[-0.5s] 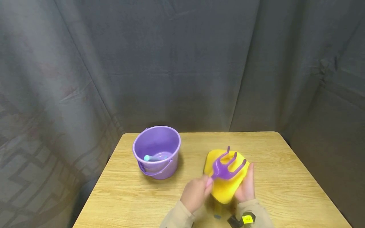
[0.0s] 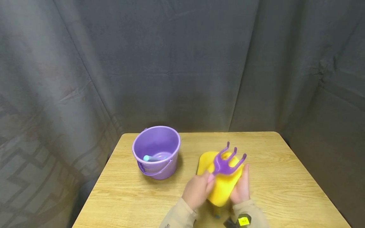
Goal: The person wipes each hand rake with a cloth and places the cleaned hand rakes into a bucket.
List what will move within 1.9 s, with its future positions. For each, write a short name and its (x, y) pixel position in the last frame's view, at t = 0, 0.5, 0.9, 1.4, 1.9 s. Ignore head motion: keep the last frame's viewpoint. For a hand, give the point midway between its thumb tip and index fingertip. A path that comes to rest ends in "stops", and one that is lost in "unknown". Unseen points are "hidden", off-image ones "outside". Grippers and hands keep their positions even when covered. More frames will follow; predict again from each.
purple hand rake with pink handle: (216, 172) (214, 173) (215, 175) (216, 180) (218, 184)
left hand: (215, 183) (215, 182) (215, 184) (217, 189) (220, 193)

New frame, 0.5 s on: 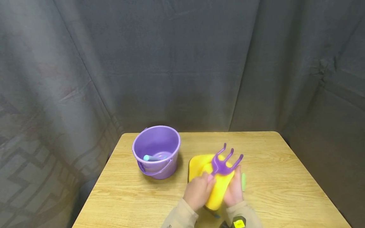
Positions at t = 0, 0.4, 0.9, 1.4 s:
purple hand rake with pink handle: (214, 172) (215, 175) (216, 179) (218, 184)
yellow and gray cloth: (216, 179) (213, 179) (216, 178) (224, 175)
left hand: (215, 182) (215, 183) (217, 188) (220, 193)

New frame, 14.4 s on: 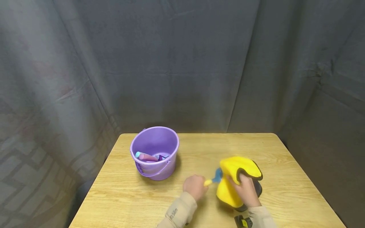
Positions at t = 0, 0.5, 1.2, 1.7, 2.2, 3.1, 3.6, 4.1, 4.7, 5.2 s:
yellow and gray cloth: (238, 179) (235, 176) (235, 173) (234, 174) (233, 179) (234, 187) (246, 178) (248, 175) (231, 165) (222, 171)
blue hand rake with yellow handle: (210, 182) (209, 181) (211, 180) (212, 182) (213, 185) (212, 188) (206, 186) (199, 175) (201, 174) (204, 176)
left hand: (207, 189) (207, 190) (208, 189) (207, 190) (208, 193) (207, 197) (203, 195) (197, 184) (199, 183) (203, 183)
right hand: (234, 180) (226, 190) (224, 187) (223, 181) (226, 175) (239, 173) (256, 169) (258, 167) (232, 165) (211, 171)

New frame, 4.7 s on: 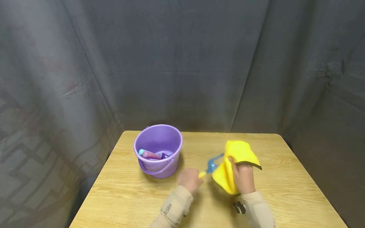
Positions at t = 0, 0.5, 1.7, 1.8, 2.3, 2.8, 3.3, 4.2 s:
yellow and gray cloth: (235, 165) (226, 170) (230, 173) (230, 173) (234, 172) (236, 175) (239, 175) (255, 171)
blue hand rake with yellow handle: (204, 174) (207, 176) (212, 181) (212, 180) (213, 179) (213, 181) (211, 182) (202, 178)
left hand: (202, 182) (206, 182) (208, 188) (209, 188) (210, 188) (210, 189) (208, 191) (200, 187)
right hand: (236, 165) (215, 170) (225, 166) (226, 166) (231, 162) (239, 160) (248, 158) (266, 158)

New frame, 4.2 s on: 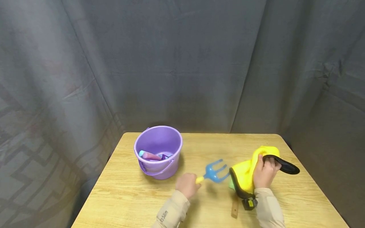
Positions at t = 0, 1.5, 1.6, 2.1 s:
yellow and gray cloth: (255, 171) (226, 175) (226, 175) (230, 176)
blue hand rake with yellow handle: (202, 179) (209, 180) stops
left hand: (200, 187) (206, 187) stops
right hand: (265, 158) (219, 167) (220, 167) (226, 164)

